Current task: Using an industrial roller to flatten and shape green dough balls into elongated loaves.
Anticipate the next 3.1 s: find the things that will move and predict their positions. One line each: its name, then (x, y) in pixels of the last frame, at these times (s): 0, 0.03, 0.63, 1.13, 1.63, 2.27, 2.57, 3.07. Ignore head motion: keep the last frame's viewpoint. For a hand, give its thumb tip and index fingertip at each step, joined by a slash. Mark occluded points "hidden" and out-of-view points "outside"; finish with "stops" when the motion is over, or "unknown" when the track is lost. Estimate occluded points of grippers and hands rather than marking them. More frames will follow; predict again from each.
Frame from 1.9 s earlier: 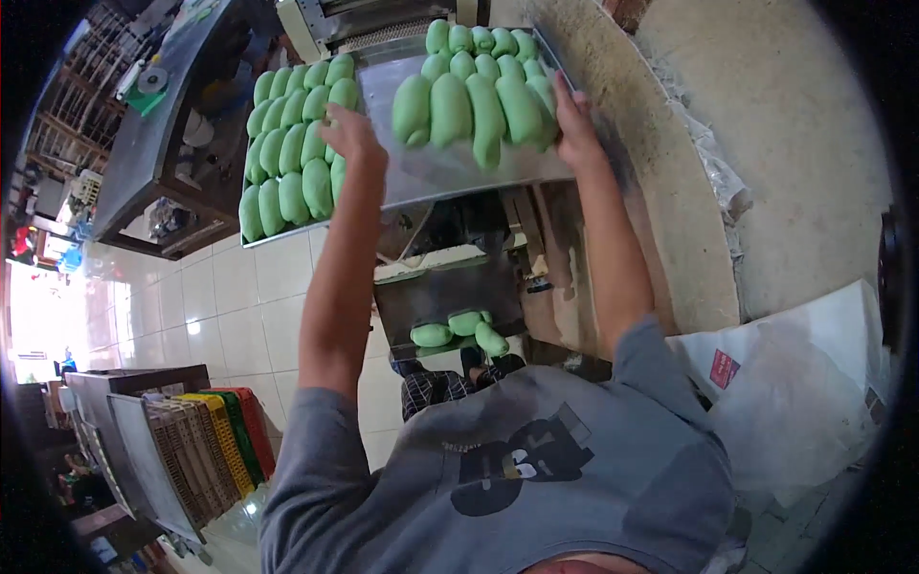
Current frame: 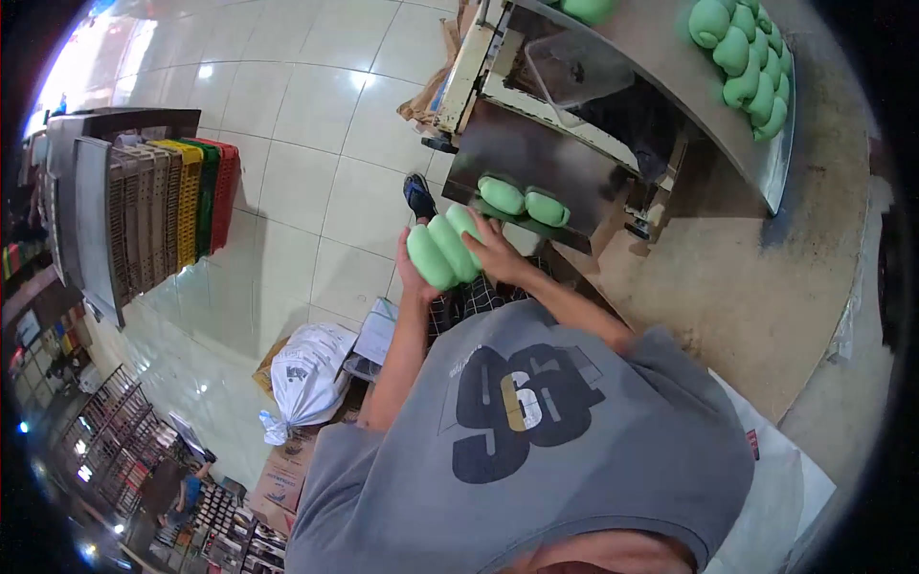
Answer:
metal tray of green dough loaves: (661, 50) (661, 50) (661, 50) (661, 50) (661, 50) (647, 7) (643, 17) outside
bunch of green dough loaves: (445, 248) (443, 252) (445, 261) (492, 233) (736, 132) (737, 116) stops
green dough loaf: (501, 195) (501, 195) (481, 247) (543, 230) (763, 175) hidden hidden hidden
green dough loaf: (547, 210) (547, 210) (547, 210) (560, 219) (793, 199) hidden hidden hidden
left hand: (400, 232)/(433, 220) (396, 235)/(430, 224) (389, 239)/(422, 229) (440, 199)/(472, 195) (716, 16)/(721, 41) (299, 83)/(301, 94) outside outside
right hand: (465, 236)/(471, 211) (469, 231)/(473, 208) (480, 242)/(480, 214) (548, 220)/(553, 197) (790, 186)/(790, 173) (687, 128)/(665, 133) (696, 145)/(679, 144) (672, 129)/(648, 144)

